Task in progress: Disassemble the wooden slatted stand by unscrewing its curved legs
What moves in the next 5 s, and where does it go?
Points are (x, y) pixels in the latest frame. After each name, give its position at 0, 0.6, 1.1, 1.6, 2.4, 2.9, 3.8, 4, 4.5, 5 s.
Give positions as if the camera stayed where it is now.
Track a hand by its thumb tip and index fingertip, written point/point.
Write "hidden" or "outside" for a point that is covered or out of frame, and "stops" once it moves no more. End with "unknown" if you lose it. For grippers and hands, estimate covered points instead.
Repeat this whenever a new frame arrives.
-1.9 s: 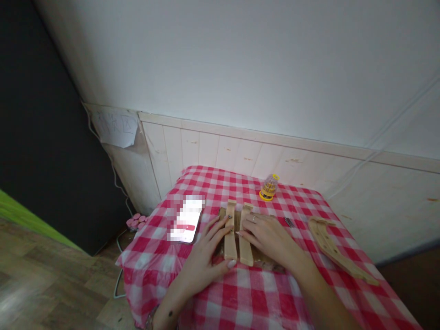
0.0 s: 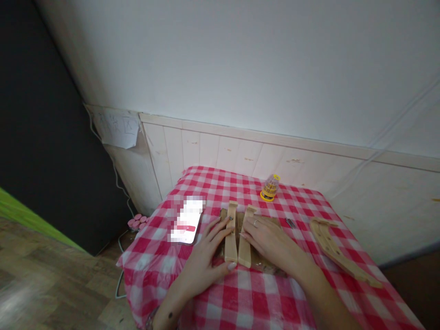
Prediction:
small dark screw: hidden hidden hidden hidden hidden hidden hidden hidden (247, 223) (294, 220)
right hand: (242, 230)/(243, 233) (239, 231)/(245, 230) (244, 231)/(243, 231) (244, 229)/(243, 233) (242, 230)/(244, 230) (244, 230)/(242, 233) (244, 229)/(242, 232) (242, 231)/(242, 231) (248, 222)/(243, 223) (297, 214)/(299, 222)

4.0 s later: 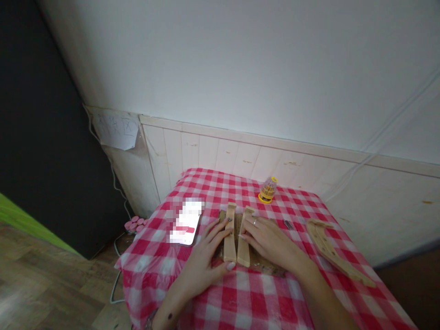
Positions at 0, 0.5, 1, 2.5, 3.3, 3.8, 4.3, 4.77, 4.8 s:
curved wooden leg: (243, 240) (243, 240) (243, 240) (323, 252) (316, 246) stops
small dark screw: hidden (246, 224) (291, 222) hidden hidden hidden hidden hidden hidden
right hand: (241, 232)/(241, 233) (246, 223)/(242, 224) (294, 216)/(296, 224) (357, 269)/(331, 259) (307, 267)/(301, 247) (228, 215)/(233, 212) (232, 218)/(228, 217) stops

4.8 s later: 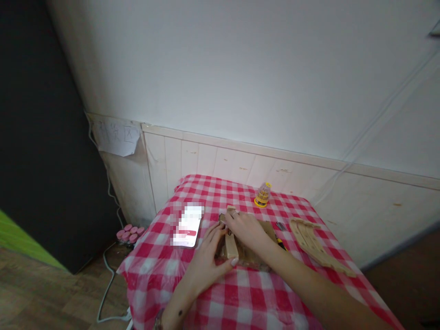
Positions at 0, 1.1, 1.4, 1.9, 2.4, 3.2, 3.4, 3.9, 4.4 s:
small dark screw: (229, 224) (230, 223) (230, 222) (230, 220) (231, 211) (275, 222) hidden hidden hidden
small dark screw: (230, 234) (230, 234) (230, 234) (230, 234) (230, 234) (230, 234) (230, 231) (228, 230) (275, 209)
right hand: (232, 220)/(227, 218) (229, 219)/(228, 220) (230, 222)/(227, 222) (231, 220)/(229, 218) (237, 214)/(236, 214) (262, 211)/(267, 216) (229, 225)/(238, 227) (227, 231)/(230, 229) (273, 210)/(275, 212)

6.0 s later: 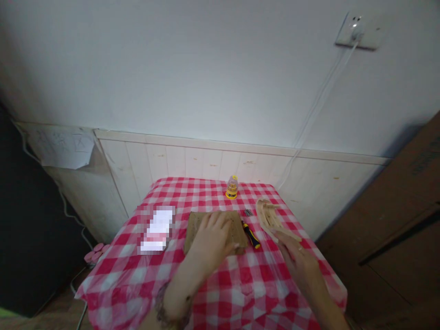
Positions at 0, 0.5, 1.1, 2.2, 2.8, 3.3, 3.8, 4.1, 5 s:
curved wooden leg: (269, 226) (265, 223) (261, 221) (260, 224) (260, 224) (260, 224) (260, 224) (259, 224) (189, 233)
left hand: (237, 242)/(235, 223) (259, 218)/(259, 211) (254, 220)/(256, 215) (195, 254)/(202, 229) (216, 255)/(218, 229) (224, 257)/(222, 224) (225, 255)/(225, 222) (195, 249)/(195, 224) (180, 246)/(183, 224)
right hand: (281, 241)/(270, 234) (283, 237)/(265, 232) (276, 231)/(263, 228) (238, 253)/(235, 233) (303, 247)/(298, 231) (295, 242)/(288, 233) (274, 236)/(267, 231) (273, 231)/(266, 226) (192, 249)/(179, 246)

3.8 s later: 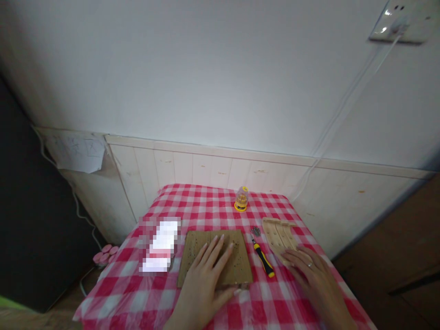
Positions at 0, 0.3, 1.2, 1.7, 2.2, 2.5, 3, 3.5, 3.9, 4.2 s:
curved wooden leg: (272, 244) (271, 245) (193, 254) (191, 254) (192, 255) (192, 255) (193, 256) (199, 254) (203, 257) (203, 257)
left hand: (233, 283)/(233, 244) (200, 275)/(201, 245) (183, 271)/(187, 243) (185, 299)/(190, 246) (193, 292)/(190, 243) (194, 293)/(191, 243) (203, 284)/(192, 242) (201, 283)/(197, 242) (205, 284)/(203, 244) (203, 282)/(200, 245)
right hand: (290, 262)/(282, 254) (289, 257)/(280, 250) (196, 278)/(182, 272) (194, 281)/(180, 265) (195, 277)/(186, 259) (196, 278)/(190, 256) (241, 268)/(239, 243) (241, 263)/(242, 241) (247, 271)/(239, 248) (217, 286)/(210, 255)

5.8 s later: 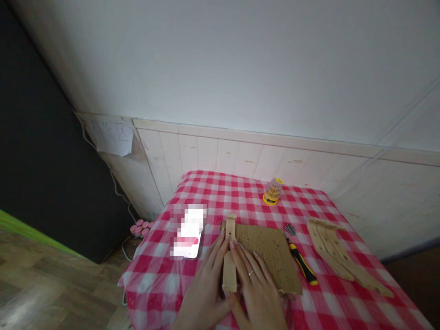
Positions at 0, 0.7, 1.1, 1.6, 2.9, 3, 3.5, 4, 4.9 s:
small dark screw: hidden hidden hidden hidden hidden hidden hidden (289, 222) (229, 239)
left hand: (236, 282)/(230, 239) (237, 279)/(233, 240) (238, 281)/(229, 239) (228, 281)/(229, 241) (230, 291)/(227, 242) (231, 292)/(228, 242) (233, 293)/(227, 242) (234, 294)/(227, 241) (236, 309)/(228, 247)
right hand: (231, 283)/(232, 246) (235, 286)/(232, 249) (238, 284)/(229, 258) (239, 281)/(230, 259) (292, 230)/(287, 228) (297, 221)/(298, 226) (291, 220)/(290, 226) (279, 215)/(279, 208) (228, 241)/(227, 249)

